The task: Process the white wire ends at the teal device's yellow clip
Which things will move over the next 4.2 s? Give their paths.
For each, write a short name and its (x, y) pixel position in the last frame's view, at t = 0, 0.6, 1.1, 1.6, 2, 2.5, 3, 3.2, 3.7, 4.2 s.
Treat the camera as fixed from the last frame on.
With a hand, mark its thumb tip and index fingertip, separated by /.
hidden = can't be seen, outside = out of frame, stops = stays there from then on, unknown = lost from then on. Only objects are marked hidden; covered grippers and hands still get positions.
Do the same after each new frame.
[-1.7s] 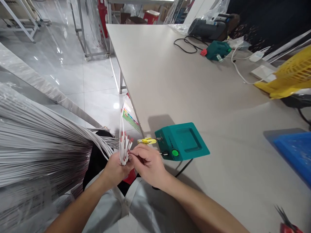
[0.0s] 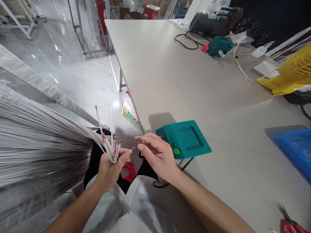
bundle of white wires: (111, 151) (107, 150) (112, 149) (111, 151) (108, 150) (110, 145) (116, 141) (119, 140) (120, 141) (112, 144)
left hand: (129, 153)/(131, 157) (126, 158)/(127, 160) (130, 152)/(128, 155) (128, 154)/(127, 157) (126, 151)/(126, 153) (129, 150)/(127, 146) (134, 144)/(130, 133) (138, 144)/(134, 133) (139, 145)/(135, 135) (130, 146)/(128, 143)
right hand: (139, 146)/(135, 142) (131, 156)/(131, 159) (134, 150)/(130, 155) (134, 154)/(134, 154) (136, 150)/(134, 149) (147, 149)/(144, 149) (153, 138)/(153, 138) (153, 137)/(156, 142) (150, 144)/(148, 132) (143, 148)/(143, 133)

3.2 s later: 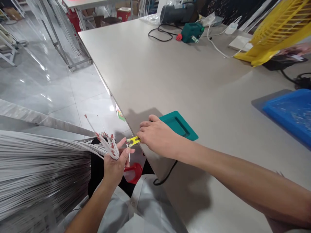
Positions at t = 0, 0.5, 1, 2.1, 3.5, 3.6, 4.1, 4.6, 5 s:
bundle of white wires: (110, 148) (112, 149) (102, 154) (92, 155) (98, 161) (102, 162) (102, 163) (103, 164) (96, 159)
left hand: (128, 147)/(125, 137) (129, 149)/(126, 139) (120, 152)/(119, 149) (108, 152)/(113, 150) (118, 157)/(119, 154) (120, 158)/(120, 155) (118, 159)/(120, 162) (119, 165)/(122, 170) (116, 161)/(118, 164)
right hand: (142, 137)/(146, 141) (141, 144)/(137, 133) (131, 151)/(129, 136) (124, 168)/(122, 171) (121, 153)/(119, 154) (121, 155)/(118, 155) (122, 155)/(121, 159) (120, 165)/(117, 168) (116, 161)/(115, 162)

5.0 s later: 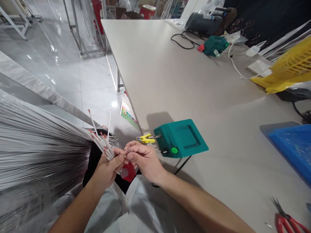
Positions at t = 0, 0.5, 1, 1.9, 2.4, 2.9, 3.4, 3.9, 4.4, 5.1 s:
bundle of white wires: (105, 149) (106, 152) (107, 154) (104, 150) (116, 154) (110, 153) (107, 153) (103, 156) (109, 156) (111, 155)
left hand: (124, 154)/(125, 158) (127, 155)/(128, 158) (126, 155)/(127, 156) (123, 151)/(124, 151) (131, 162)/(127, 167) (128, 157)/(129, 157) (125, 155)/(126, 154) (124, 156)/(123, 153) (128, 161)/(129, 161) (130, 160)/(129, 148)
right hand: (126, 155)/(124, 155) (128, 150)/(126, 154) (130, 149)/(126, 155) (133, 156)/(131, 158) (128, 155)/(123, 159) (131, 150)/(128, 156) (131, 151)/(127, 150) (130, 150)/(127, 157) (130, 155)/(125, 158) (131, 154)/(131, 159)

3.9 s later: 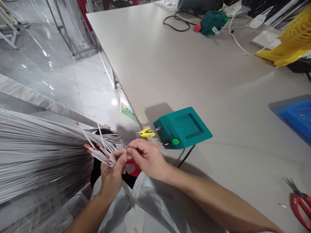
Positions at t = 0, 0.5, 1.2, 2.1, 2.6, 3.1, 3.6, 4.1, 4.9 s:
bundle of white wires: (103, 156) (110, 155) (112, 154) (115, 143) (119, 138) (122, 141) (113, 143) (105, 146) (120, 148)
left hand: (125, 153)/(124, 151) (130, 158)/(131, 158) (131, 157)/(129, 146) (133, 144)/(131, 135) (135, 140)/(132, 130) (137, 142)/(137, 136) (128, 144)/(126, 141) (125, 150)/(125, 151) (137, 154)/(131, 164)
right hand: (129, 148)/(128, 154) (130, 152)/(126, 156) (132, 151)/(133, 156) (154, 133)/(147, 131) (153, 131)/(153, 134) (149, 138)/(148, 128) (142, 145)/(141, 130) (126, 151)/(122, 149) (130, 148)/(125, 149)

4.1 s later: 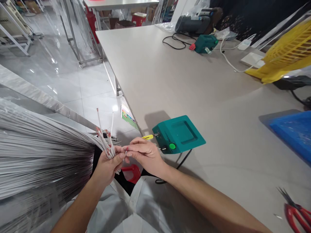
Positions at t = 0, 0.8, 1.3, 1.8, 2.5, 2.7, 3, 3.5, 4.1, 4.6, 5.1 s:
bundle of white wires: (107, 147) (121, 149) (105, 148) (113, 151) (112, 153) (108, 153) (112, 154) (106, 152) (107, 154) (104, 151) (117, 157)
left hand: (125, 152)/(126, 153) (137, 157)/(130, 167) (121, 147)/(126, 146) (130, 150)/(130, 148) (131, 153)/(131, 151) (126, 152)/(128, 152) (129, 155)/(131, 154) (125, 157)/(127, 163) (127, 156)/(129, 156) (123, 151)/(126, 153) (133, 159)/(134, 161)
right hand: (127, 153)/(123, 150) (130, 150)/(126, 150) (134, 145)/(136, 153) (133, 151)/(127, 155) (134, 148)/(133, 154) (134, 147)/(135, 155) (132, 154)/(128, 151) (128, 156)/(128, 158) (130, 150)/(129, 156) (134, 154)/(130, 154) (133, 156)/(136, 158)

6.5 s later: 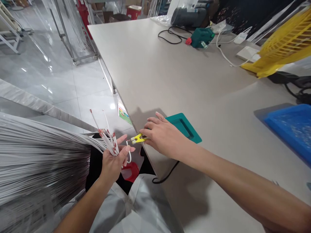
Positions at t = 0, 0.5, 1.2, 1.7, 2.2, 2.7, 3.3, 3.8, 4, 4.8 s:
bundle of white wires: (110, 145) (117, 144) (107, 149) (106, 151) (112, 151) (96, 147) (107, 152) (103, 153) (106, 153) (103, 152)
left hand: (128, 146)/(124, 134) (134, 146)/(131, 136) (125, 150)/(123, 145) (126, 157)/(128, 157) (129, 155)/(127, 161) (113, 146)/(118, 143) (129, 152)/(128, 150) (122, 152)/(125, 154) (125, 156)/(127, 158) (123, 154)/(125, 155)
right hand: (145, 140)/(144, 136) (146, 138)/(147, 138) (137, 145)/(135, 137) (127, 153)/(125, 155) (122, 158)/(120, 156) (129, 150)/(128, 155) (129, 150)/(125, 150) (131, 150)/(126, 150) (129, 154)/(123, 150) (124, 148)/(122, 153)

